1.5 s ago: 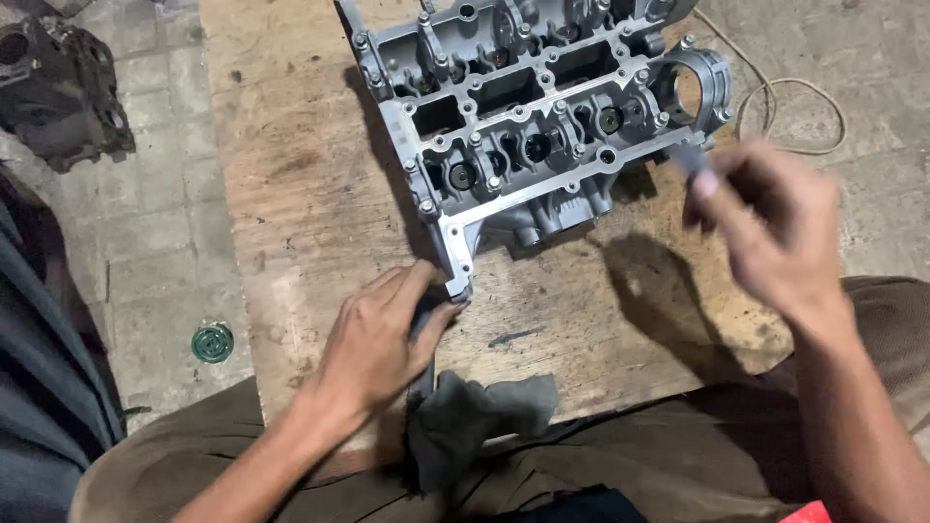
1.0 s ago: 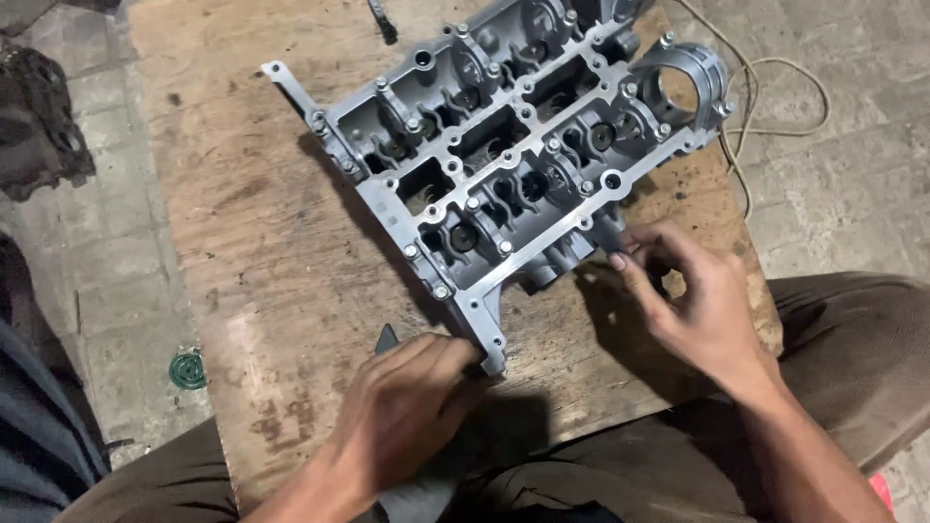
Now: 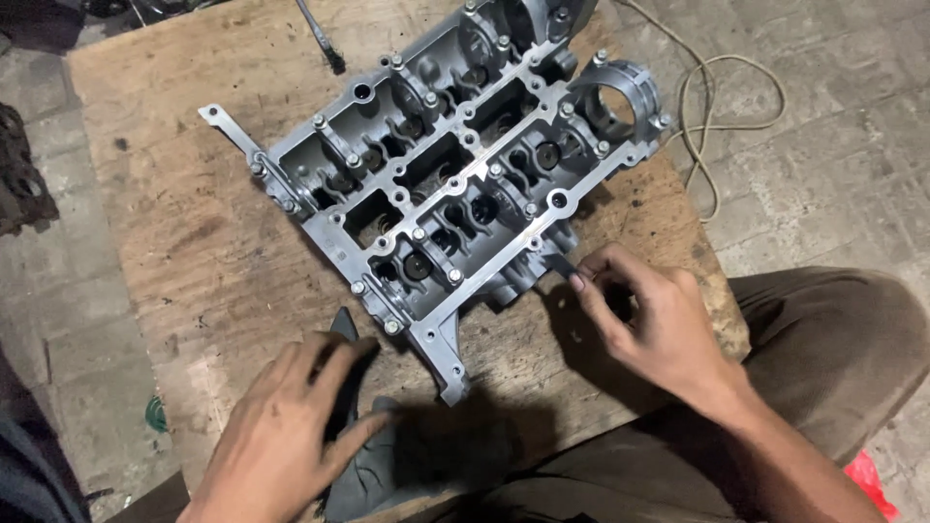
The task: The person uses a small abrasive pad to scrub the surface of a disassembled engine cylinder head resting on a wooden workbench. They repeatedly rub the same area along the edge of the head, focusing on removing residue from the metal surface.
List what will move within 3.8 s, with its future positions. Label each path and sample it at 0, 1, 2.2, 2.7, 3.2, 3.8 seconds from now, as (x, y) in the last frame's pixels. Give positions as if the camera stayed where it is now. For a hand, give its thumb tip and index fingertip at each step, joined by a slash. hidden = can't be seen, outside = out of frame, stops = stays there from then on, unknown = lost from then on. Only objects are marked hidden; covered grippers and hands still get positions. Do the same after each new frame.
small purple-grey abrasive pad: (562, 269) (541, 273) (535, 268) (533, 266) (532, 263) (536, 257)
left hand: (388, 418)/(364, 344) (317, 405)/(300, 383) (301, 414)/(291, 368) (315, 405)/(295, 389) (315, 409)/(292, 375) (320, 404)/(294, 373)
right hand: (581, 285)/(579, 275) (554, 288)/(554, 282) (541, 284)/(543, 278) (543, 278)/(541, 260) (547, 271)/(545, 253) (543, 268)/(544, 255)

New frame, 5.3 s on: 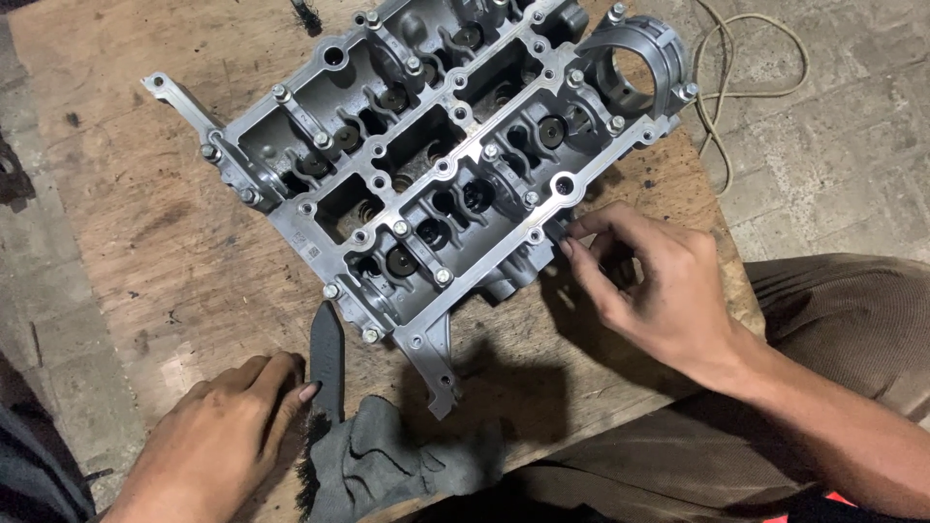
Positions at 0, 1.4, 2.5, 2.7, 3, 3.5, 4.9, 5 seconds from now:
left hand: (311, 388)/(293, 383) (316, 391)/(299, 372) (311, 388)/(295, 370) (310, 386)/(291, 360) (312, 389)/(295, 372) (311, 388)/(295, 368) stops

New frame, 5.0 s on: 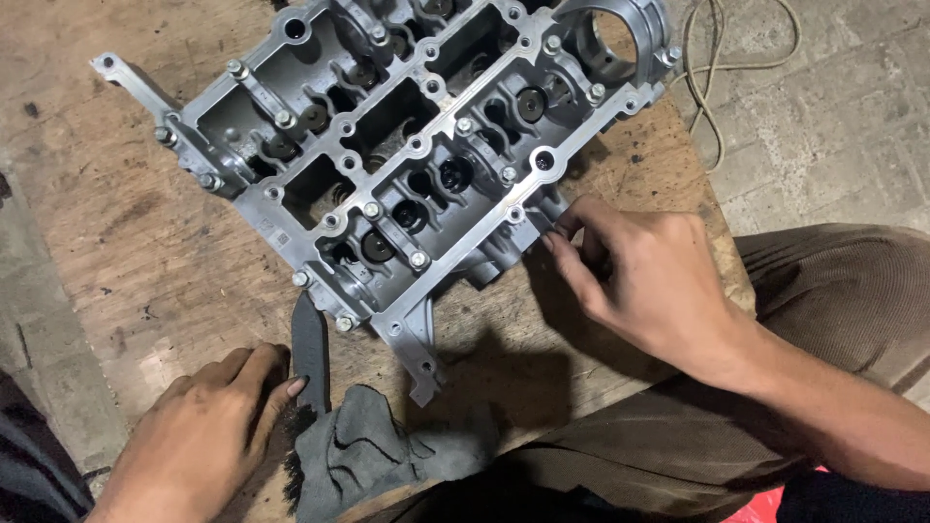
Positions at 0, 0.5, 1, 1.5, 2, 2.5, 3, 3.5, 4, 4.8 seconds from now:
small purple-grey abrasive pad: (542, 225) (549, 226) (551, 211) (552, 212) (554, 208) (561, 201) stops
right hand: (560, 237)/(562, 228) (573, 235)/(565, 233) (568, 224)/(563, 213) (564, 224)/(557, 211) (567, 216)/(561, 205) (578, 214)/(580, 197) (568, 216)/(570, 201) (570, 217)/(570, 202) (573, 219)/(571, 205) (572, 225)/(577, 208)

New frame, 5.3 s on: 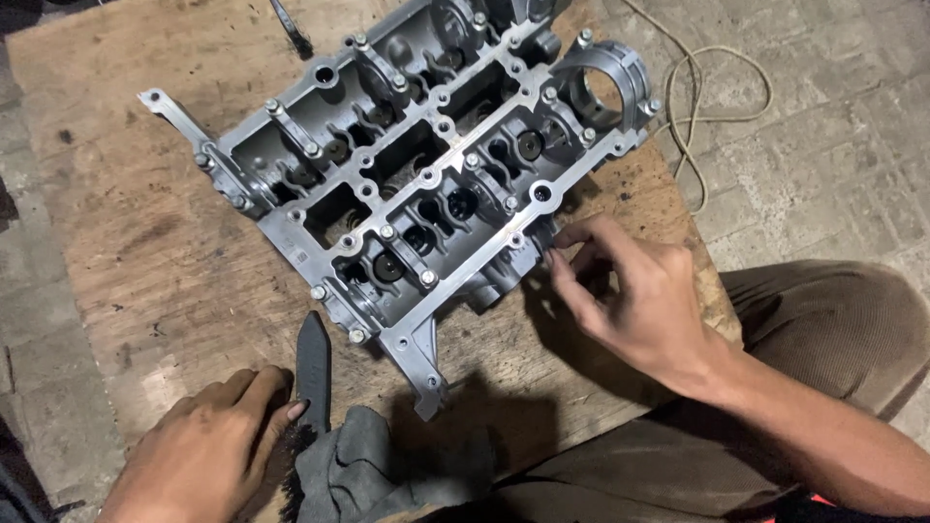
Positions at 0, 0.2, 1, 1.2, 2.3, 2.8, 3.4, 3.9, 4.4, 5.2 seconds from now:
left hand: (292, 422)/(279, 389) (302, 409)/(283, 384) stops
right hand: (557, 259)/(567, 236) (558, 250)/(565, 236) (556, 258)/(557, 237) (556, 255)/(557, 235) (559, 249)/(564, 231) (559, 249)/(564, 228) (561, 245)/(564, 227) (557, 247)/(560, 232) (561, 251)/(560, 234) (550, 269)/(543, 254)

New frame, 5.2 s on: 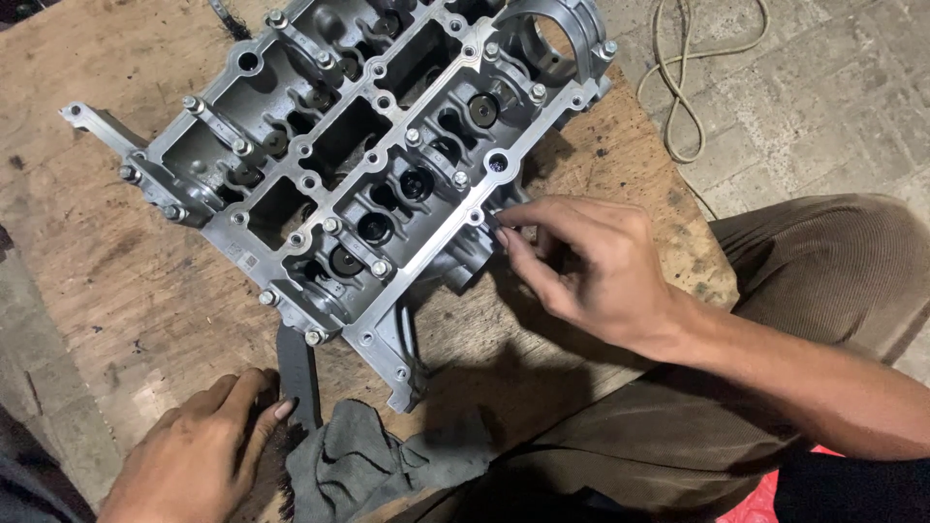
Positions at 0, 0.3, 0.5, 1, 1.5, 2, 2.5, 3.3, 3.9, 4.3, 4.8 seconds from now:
small purple-grey abrasive pad: (496, 227) (497, 221) (502, 212) (497, 226) (501, 233) (515, 257) (512, 257) (522, 249) stops
right hand: (509, 241)/(502, 225) (512, 237)/(506, 218) (518, 223)/(516, 206) (506, 239)/(500, 222) (507, 240)/(503, 220) (506, 234)/(502, 222) (506, 242)/(501, 227) (511, 230)/(507, 218) (509, 234)/(506, 225) stops

